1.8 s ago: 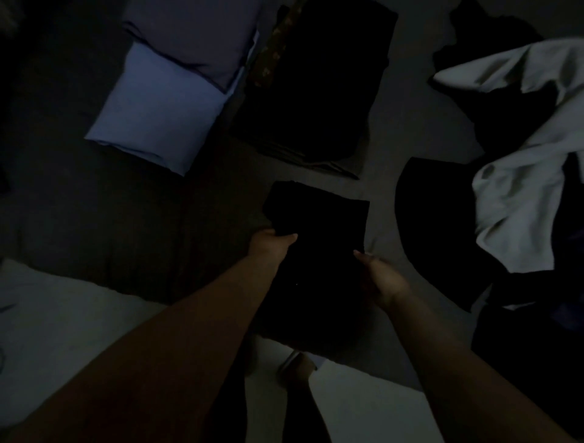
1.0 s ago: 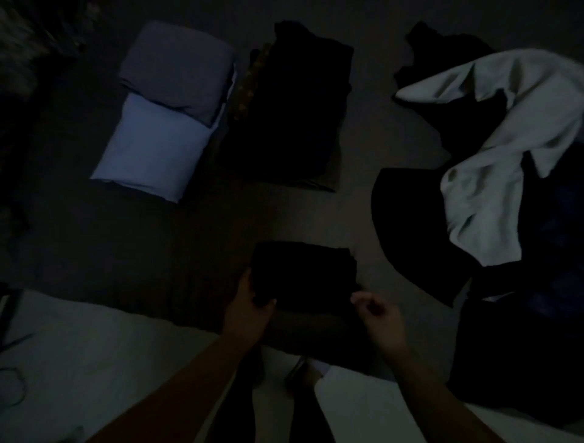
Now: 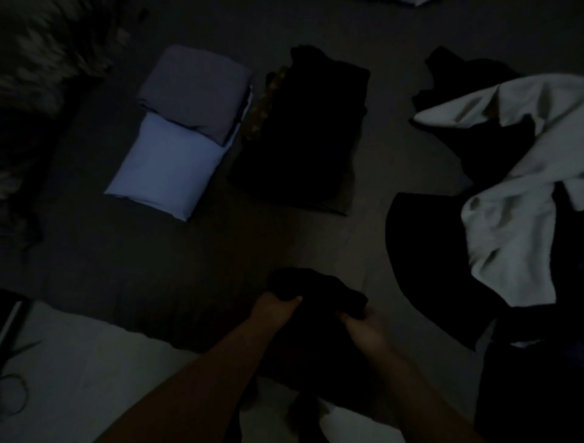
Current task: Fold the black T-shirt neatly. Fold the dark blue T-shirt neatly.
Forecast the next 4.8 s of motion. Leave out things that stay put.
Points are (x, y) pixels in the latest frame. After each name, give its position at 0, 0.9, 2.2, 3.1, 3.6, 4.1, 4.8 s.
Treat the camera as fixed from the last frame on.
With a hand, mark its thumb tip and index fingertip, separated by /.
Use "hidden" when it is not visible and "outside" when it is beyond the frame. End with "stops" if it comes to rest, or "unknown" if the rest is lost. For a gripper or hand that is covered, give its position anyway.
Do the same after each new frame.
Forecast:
black T-shirt: (318, 297) (191, 85) hidden (199, 91) stops
dark blue-purple T-shirt: (573, 306) hidden outside (582, 351) (495, 360) hidden hidden
left hand: (300, 296)/(285, 296) (195, 108)/(198, 90) (446, 309)/(435, 292) (386, 301)/(374, 294) (377, 315)/(376, 275) (443, 261)/(431, 253) unknown
right hand: (337, 314)/(343, 308) (215, 107)/(241, 86) outside (416, 355)/(412, 337) (407, 300)/(403, 291) (448, 349)/(450, 331) outside

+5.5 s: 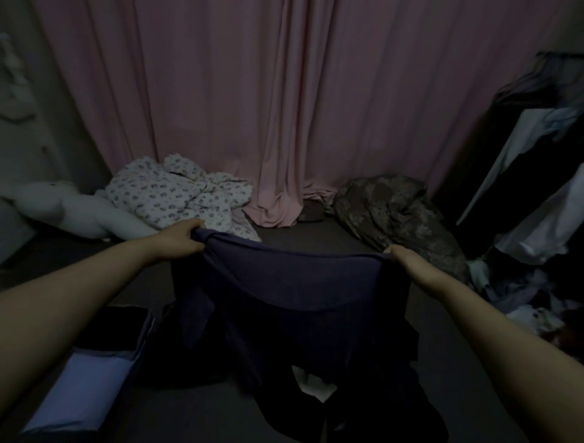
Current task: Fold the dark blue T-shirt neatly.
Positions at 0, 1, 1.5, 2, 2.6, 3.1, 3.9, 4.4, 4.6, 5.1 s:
dark blue-purple T-shirt: (292, 301) (293, 311) (276, 324) (286, 328) (253, 304) (249, 291) (232, 297) (216, 293) (212, 285) (211, 274)
left hand: (210, 249)/(203, 240) (292, 232)/(292, 238) (286, 233)/(287, 236) (292, 252)/(299, 251) (264, 239)/(276, 243) (243, 227)/(261, 226) (198, 238)/(203, 235) (184, 222)/(192, 219) (190, 208)/(198, 206) (191, 204)/(201, 201)
right hand: (386, 254)/(383, 263) (298, 230)/(293, 242) (290, 265)/(285, 249) (309, 294)/(310, 276) (273, 334)/(274, 334) (259, 326)/(275, 315) (301, 288)/(319, 278) (292, 281)/(287, 273) (291, 278)/(280, 266) (307, 287)/(301, 279)

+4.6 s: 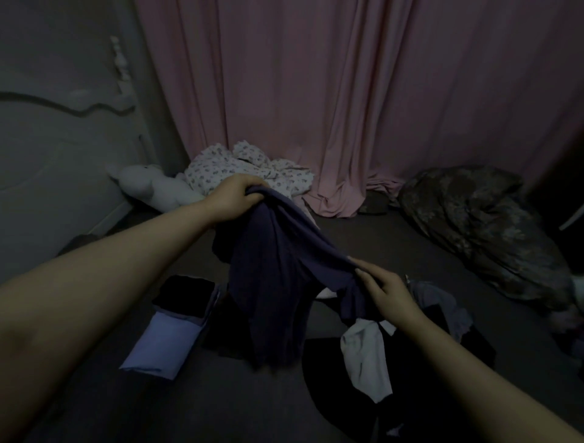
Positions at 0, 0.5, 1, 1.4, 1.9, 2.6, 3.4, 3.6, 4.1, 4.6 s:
dark blue-purple T-shirt: (278, 269) (277, 259) (290, 296) (275, 327) (274, 346) (260, 331) (296, 297) (315, 289) (311, 383) outside
left hand: (262, 192)/(269, 191) (263, 189)/(272, 186) (293, 248)/(295, 250) (297, 289)/(302, 291) (286, 306)/(299, 307) (271, 285)/(287, 286) (278, 258)/(272, 254) (290, 251)/(289, 247) (259, 403)/(268, 396) outside
right hand: (358, 272)/(346, 259) (373, 283)/(366, 274) (377, 315)/(376, 314) (291, 333)/(296, 318) (295, 344)/(293, 332) (270, 374)/(275, 377) (404, 279)/(399, 271) (417, 273)/(411, 265) (384, 402)/(373, 400) outside

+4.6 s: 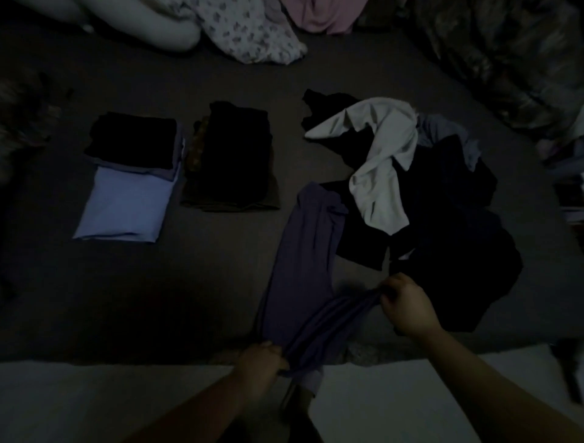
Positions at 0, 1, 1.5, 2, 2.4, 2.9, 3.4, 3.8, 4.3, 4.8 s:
dark blue-purple T-shirt: (306, 283) (299, 269) (309, 269) (317, 236) (312, 240) (352, 149) (301, 259) (298, 277) (305, 241) (304, 244)
left hand: (283, 375)/(293, 376) (277, 362)/(268, 371) (299, 314)/(295, 318) (278, 236)/(288, 245) (296, 261)/(275, 262) (335, 142)/(332, 142) (285, 288)/(284, 284) (282, 312)/(279, 309) (276, 245)/(271, 248) (295, 227)/(277, 233)
right hand: (384, 298)/(379, 294) (286, 332)/(285, 334) (306, 328)/(298, 332) (339, 257)/(331, 257) (305, 277)/(317, 283) (375, 147)/(377, 145) (318, 299)/(320, 289) (322, 320)/(320, 320) (325, 233)/(325, 252) (319, 229)/(328, 234)

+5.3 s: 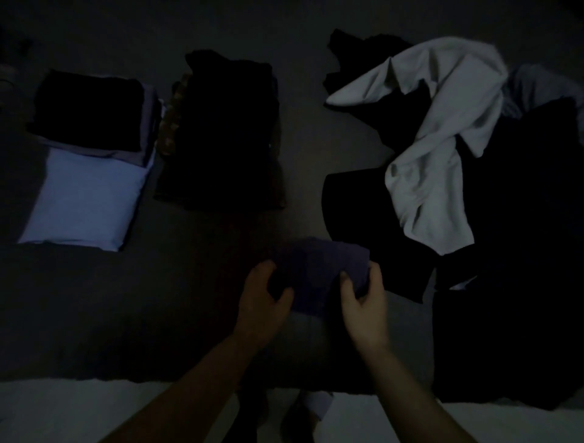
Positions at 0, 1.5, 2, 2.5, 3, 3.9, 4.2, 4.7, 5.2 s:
dark blue-purple T-shirt: (319, 276) (313, 290) (315, 286) (300, 306) (308, 316) (321, 307) (321, 315) (318, 284) (248, 274)
left hand: (293, 286)/(272, 261) (298, 287)/(283, 257) (298, 340)/(304, 309) (305, 417)/(321, 380) (317, 412)/(326, 384) (344, 384)/(341, 329) (294, 341)/(304, 317) (302, 270)/(286, 264) (218, 252)/(206, 238)
right hand: (342, 273)/(345, 260) (327, 299)/(340, 292) (325, 333)/(312, 325) (303, 282)/(309, 279) (350, 282)/(341, 275) (348, 366)/(340, 343) (351, 334)/(343, 317) (341, 274)/(353, 277) (260, 255)/(270, 248)

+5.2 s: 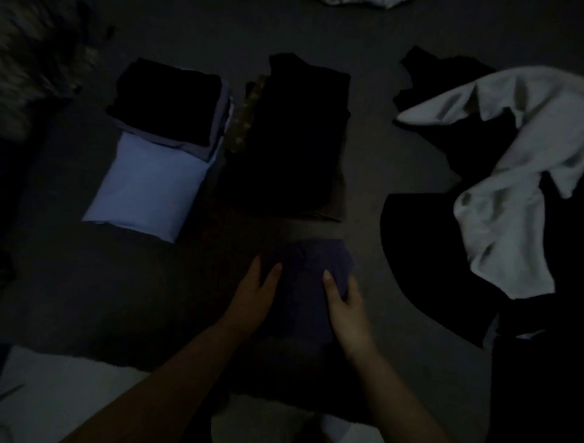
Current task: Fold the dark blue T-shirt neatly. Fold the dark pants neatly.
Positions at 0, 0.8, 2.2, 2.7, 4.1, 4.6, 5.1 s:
dark blue-purple T-shirt: (306, 288) (170, 92) hidden hidden (167, 107) stops
dark pants: (566, 247) hidden outside outside (377, 321) (288, 318) hidden
left hand: (280, 260)/(265, 243) (140, 91)/(150, 62) (503, 338)/(491, 313) (579, 275)/(552, 280) (301, 269)/(300, 263) (178, 269)/(177, 255) unknown
right hand: (323, 270)/(329, 262) (184, 99)/(218, 82) outside (562, 322)/(552, 310) (281, 385)/(269, 344) (368, 306)/(382, 279) unknown

